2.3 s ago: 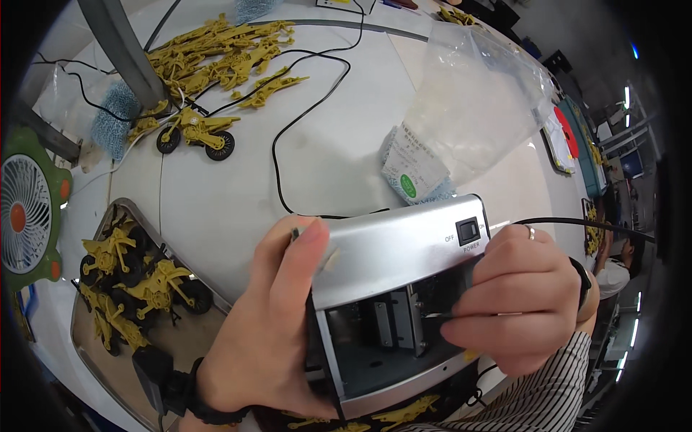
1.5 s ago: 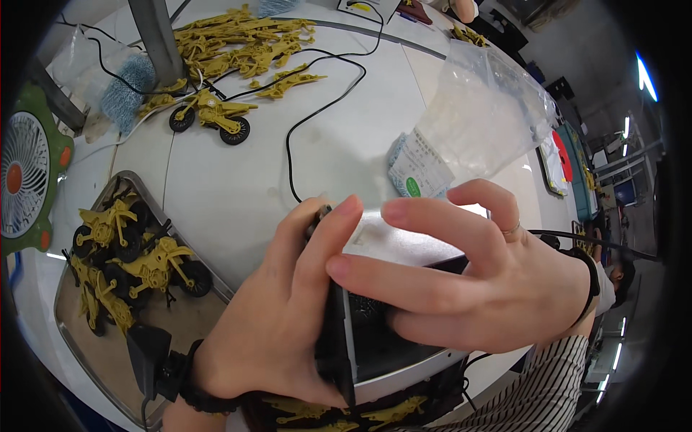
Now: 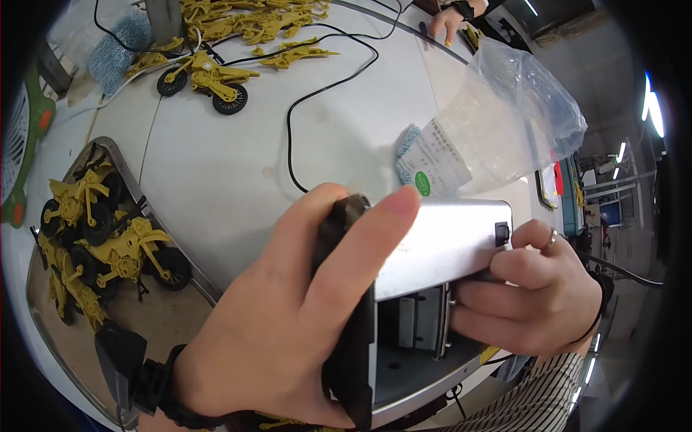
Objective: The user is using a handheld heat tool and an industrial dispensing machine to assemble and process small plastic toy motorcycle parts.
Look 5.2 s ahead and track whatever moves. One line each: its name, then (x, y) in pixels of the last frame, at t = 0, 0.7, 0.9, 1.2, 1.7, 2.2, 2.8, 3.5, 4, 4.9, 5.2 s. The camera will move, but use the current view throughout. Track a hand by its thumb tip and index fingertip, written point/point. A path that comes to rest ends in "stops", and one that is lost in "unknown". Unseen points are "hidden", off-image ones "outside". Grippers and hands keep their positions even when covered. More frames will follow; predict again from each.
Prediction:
silver screw dispenser machine: (416, 302) (431, 312) (434, 312) (429, 314) (432, 313) (431, 315) (433, 318) (423, 318) (429, 315) (424, 317) (426, 302)
left hand: (377, 408)/(414, 165) (357, 397)/(366, 174) (357, 405)/(372, 174) (351, 387)/(385, 184) (353, 385)/(394, 184) (360, 399)/(372, 174) (360, 403)/(375, 174) (359, 400)/(373, 161) (359, 384)/(380, 153) (356, 379)/(366, 165) (359, 384)/(343, 146)
right hand: (475, 321)/(480, 315) (485, 326)/(494, 320) (480, 323)/(487, 317) (483, 326)/(490, 320) (481, 318)/(484, 314) (484, 326)/(476, 314) (486, 328)/(480, 321) (488, 318)/(473, 315) (488, 310)/(486, 307) (455, 377)/(533, 203) (421, 356)/(501, 193)

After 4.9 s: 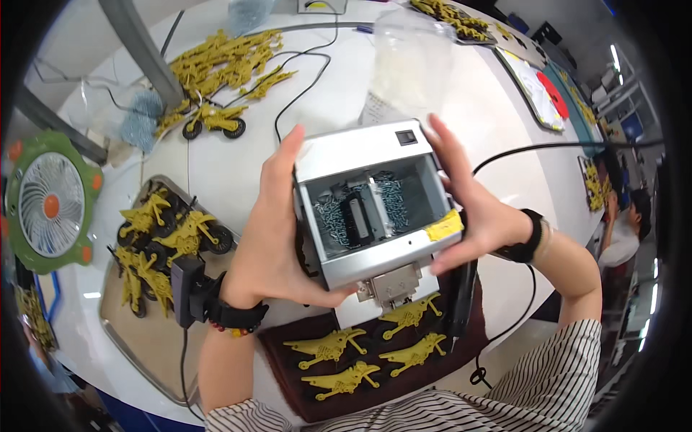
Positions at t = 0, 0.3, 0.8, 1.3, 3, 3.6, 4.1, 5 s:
silver screw dispenser machine: (376, 218) (375, 208) (354, 202) (338, 201) (381, 247) (391, 262) (386, 255) (390, 244)
left hand: (348, 284)/(297, 134) (348, 285)/(282, 129) (327, 251)/(243, 138) (307, 257)/(249, 127) (259, 236)/(327, 183) (377, 330)/(276, 201) (372, 333)/(289, 216) (379, 297)/(290, 179)
right hand: (447, 282)/(450, 114) (406, 265)/(418, 118) (386, 264)/(390, 112) (379, 254)/(375, 106) (459, 330)/(390, 144) (457, 320)/(387, 132) (463, 295)/(376, 127) (452, 234)/(373, 118)

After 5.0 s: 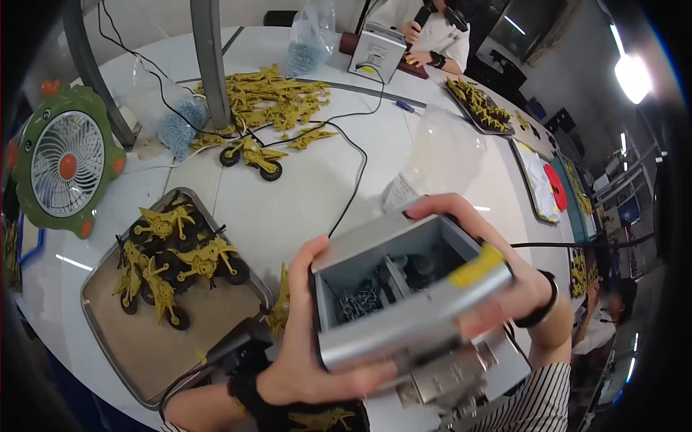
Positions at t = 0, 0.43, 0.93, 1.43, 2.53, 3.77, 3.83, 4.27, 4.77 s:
silver screw dispenser machine: (411, 313) (410, 303) (413, 293) (386, 262) (387, 268) (366, 266) (368, 266) (379, 278) (381, 273)
left hand: (396, 354)/(326, 233) (389, 345)/(325, 223) (386, 310)/(329, 202) (362, 324)/(333, 196) (363, 339)/(314, 197) (349, 339)/(347, 206) (349, 339)/(351, 207) (354, 334)/(350, 204) (348, 357)/(329, 194)
right hand: (465, 317)/(418, 203) (459, 303)/(414, 196) (462, 278)/(417, 182) (425, 310)/(423, 186) (426, 326)/(432, 236) (424, 324)/(430, 297) (429, 323)/(438, 297) (456, 277)/(452, 243) (526, 247)/(508, 191)

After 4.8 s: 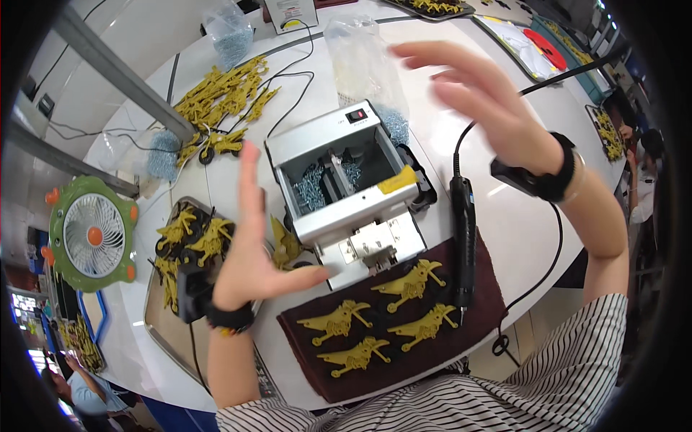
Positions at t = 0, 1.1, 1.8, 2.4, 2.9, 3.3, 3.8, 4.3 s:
left hand: (325, 276)/(249, 146) outside outside (330, 408)/(323, 405) (340, 304)/(352, 306) (332, 276)/(337, 270) stops

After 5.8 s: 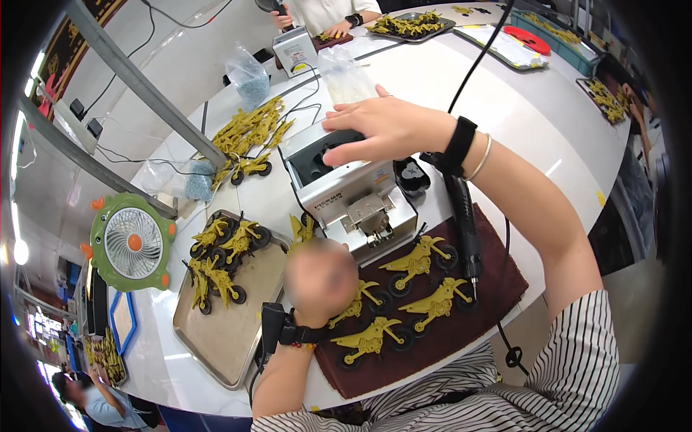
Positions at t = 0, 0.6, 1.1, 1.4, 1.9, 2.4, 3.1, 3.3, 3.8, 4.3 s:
left hand: (339, 259)/(342, 250) (326, 185)/(314, 187) (342, 225)/(295, 210) (327, 214)/(304, 199) (332, 207)/(305, 207) (339, 207)/(307, 206) (342, 206)/(312, 205) (343, 204)/(313, 204) (344, 201)/(311, 207) (348, 195)/(314, 202)
right hand: (333, 167)/(334, 123) (414, 150)/(399, 145) (363, 151)/(367, 145) (358, 214)/(373, 169) (382, 203)/(377, 166) (392, 186)/(382, 172) (381, 208)/(384, 172) (373, 206)/(381, 167) (345, 184)/(371, 170) (336, 175)/(359, 167)

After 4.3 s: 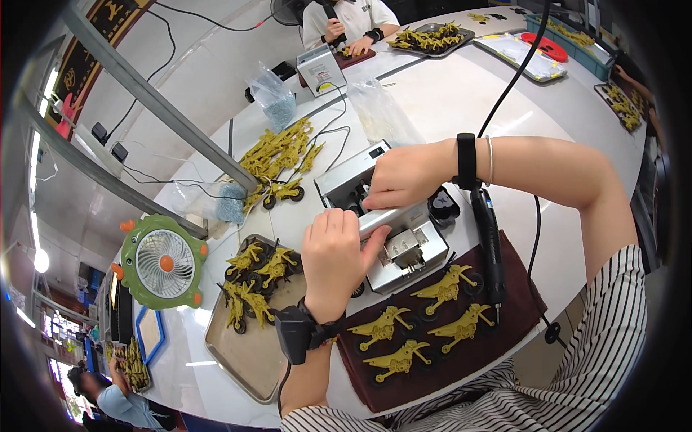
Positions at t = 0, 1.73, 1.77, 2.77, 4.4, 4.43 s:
clear labelled plastic bag of screws: (381, 114) (391, 142) (392, 141) (381, 149) (374, 148) (374, 148)
left hand: (384, 228)/(351, 235) (359, 112)/(363, 106) (359, 113)/(363, 107) (348, 139)/(355, 134) (370, 141)/(371, 138) (370, 141)/(372, 137)
right hand: (373, 208)/(393, 198) (364, 96)/(379, 106) (365, 91)/(381, 102) (350, 123)/(365, 123) (359, 106)/(370, 102) (359, 105)/(369, 102)

